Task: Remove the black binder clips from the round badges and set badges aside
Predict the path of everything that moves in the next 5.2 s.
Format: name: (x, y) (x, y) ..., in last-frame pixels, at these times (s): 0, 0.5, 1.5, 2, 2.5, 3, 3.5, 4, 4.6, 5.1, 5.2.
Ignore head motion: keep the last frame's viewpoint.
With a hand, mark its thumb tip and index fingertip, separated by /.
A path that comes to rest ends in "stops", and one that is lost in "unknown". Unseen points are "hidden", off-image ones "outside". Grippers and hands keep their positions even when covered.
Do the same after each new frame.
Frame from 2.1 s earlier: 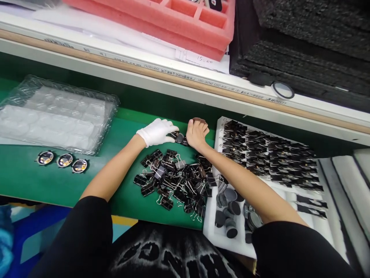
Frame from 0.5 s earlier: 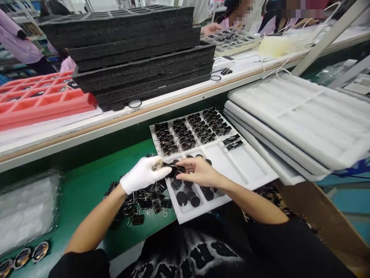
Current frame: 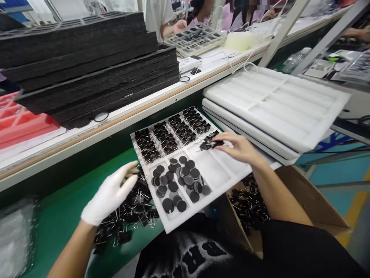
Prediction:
round badge clamped with black binder clips: (210, 144) (218, 146) (227, 160) stops
round badge with orange detail: outside outside outside outside (60, 247) (90, 203) (93, 203) (95, 202) (94, 203) (97, 201) (98, 199)
dark round disc: hidden hidden hidden hidden (162, 186) (107, 192) (108, 195) (109, 193) (109, 195) (111, 194) (113, 192)
black binder clip: hidden hidden hidden hidden hidden hidden hidden (111, 200) (118, 189) (127, 185) (128, 185)
left hand: (152, 175)/(153, 161) (135, 177)/(138, 169) (63, 277)/(50, 269) outside (108, 211)/(90, 205) (127, 183)/(115, 170) (128, 183)/(118, 169) stops
right hand: (228, 148)/(224, 143) (238, 144)/(235, 142) (209, 175)/(207, 174) unknown

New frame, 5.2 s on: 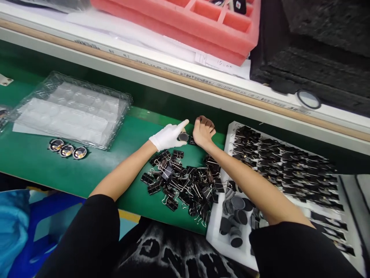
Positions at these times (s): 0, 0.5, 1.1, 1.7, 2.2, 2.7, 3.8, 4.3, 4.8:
round badge with orange detail: (183, 137) (190, 140) (181, 154) (185, 149) (182, 143) (178, 141) (184, 137) (189, 139) (195, 147)
dark round disc: (183, 137) (186, 136) (179, 140) (181, 137) (183, 138) (182, 137) (188, 139) (193, 140) (187, 135)
black binder clip: (192, 140) (192, 138) (176, 133) (174, 133) (176, 135) (175, 135) (181, 136) (187, 138) (182, 134)
black binder clip: hidden hidden (208, 158) (194, 138) (198, 138) (194, 141) (195, 143) (197, 142) (194, 138)
left hand: (200, 142)/(205, 121) (203, 144)/(207, 121) (196, 134)/(199, 132) (196, 142)/(198, 131) (196, 142)/(197, 132) (196, 141)/(197, 131) (198, 142)/(199, 133) (203, 144)/(204, 134) (203, 127)/(200, 132)
right hand: (213, 118)/(213, 118) (215, 117)/(214, 117) (230, 163)/(231, 164) (221, 138)/(218, 142) (209, 145)/(212, 135) (206, 146)/(206, 132) (217, 123)/(213, 122) (218, 123)/(212, 123) (211, 117)/(205, 124)

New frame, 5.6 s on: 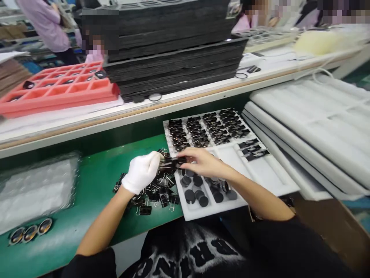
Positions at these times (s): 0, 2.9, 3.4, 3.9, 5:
round badge with orange detail: (45, 226) (45, 226) hidden hidden (141, 166)
dark round disc: hidden hidden hidden (218, 162) (142, 164)
right hand: (197, 164)/(191, 157) (233, 163)/(225, 160) (232, 163)/(225, 160) (236, 160)/(230, 159) (163, 153)/(157, 158)

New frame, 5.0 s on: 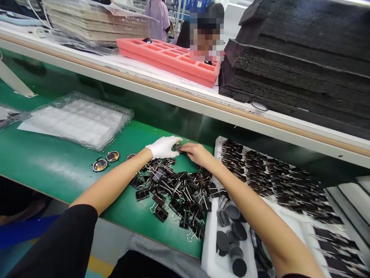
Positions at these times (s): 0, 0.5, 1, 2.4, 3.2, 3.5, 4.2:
round badge with orange detail: (176, 148) (178, 148) (178, 149) (182, 150) stops
dark round disc: (178, 147) (178, 147) (178, 147) (182, 148) (185, 148) stops
left hand: (193, 153)/(197, 141) (196, 153)/(198, 139) (193, 152)/(200, 138) (197, 153)/(201, 136) (198, 150)/(203, 144) (199, 144)/(200, 147) (199, 145)/(199, 147)
right hand: (204, 151)/(193, 151) (215, 157)/(217, 157) (203, 151)/(206, 154) (210, 134)/(207, 133) (211, 135)/(208, 134) stops

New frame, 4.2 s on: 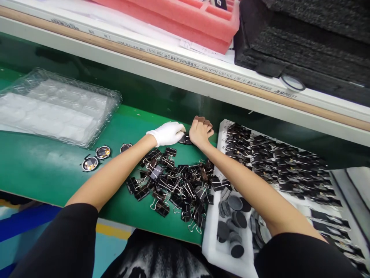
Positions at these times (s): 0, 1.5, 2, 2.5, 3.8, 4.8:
round badge with orange detail: (183, 139) (182, 133) (183, 136) (190, 138) (202, 132) (355, 246)
dark round disc: (183, 138) (182, 132) (183, 135) (190, 137) (202, 131) (356, 246)
black binder clip: (188, 139) (175, 130) (177, 133) (183, 135) (194, 129) (338, 238)
black binder clip: hidden (194, 139) (193, 140) (195, 139) (210, 134) outside
left hand: (198, 134)/(199, 135) (192, 140)/(192, 131) (193, 143)/(190, 134) (199, 145)/(194, 136) unknown
right hand: (212, 118)/(210, 120) (209, 139)/(215, 144) (211, 120)/(211, 122) (214, 121)/(215, 123) (229, 142)/(225, 133) outside

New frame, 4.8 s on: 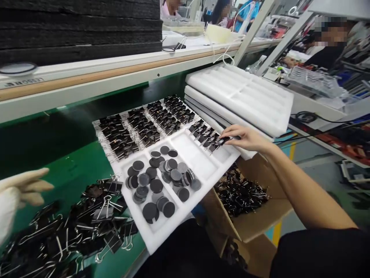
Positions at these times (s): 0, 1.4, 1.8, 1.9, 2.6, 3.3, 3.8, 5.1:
round badge with orange detail: hidden outside (26, 222) (30, 219) (39, 219) (45, 221) (40, 220) (48, 218)
dark round disc: hidden hidden hidden hidden (136, 171) (46, 218) (37, 219) (46, 217)
black binder clip: hidden hidden hidden hidden hidden (55, 240) (52, 240) (81, 196)
right hand: (239, 143)/(234, 139) (121, 188)/(121, 186) (109, 174)/(111, 176) (133, 169)/(133, 169) (140, 165)/(137, 166) (70, 193)/(79, 181) (61, 220)/(73, 220) (50, 163)/(70, 156)

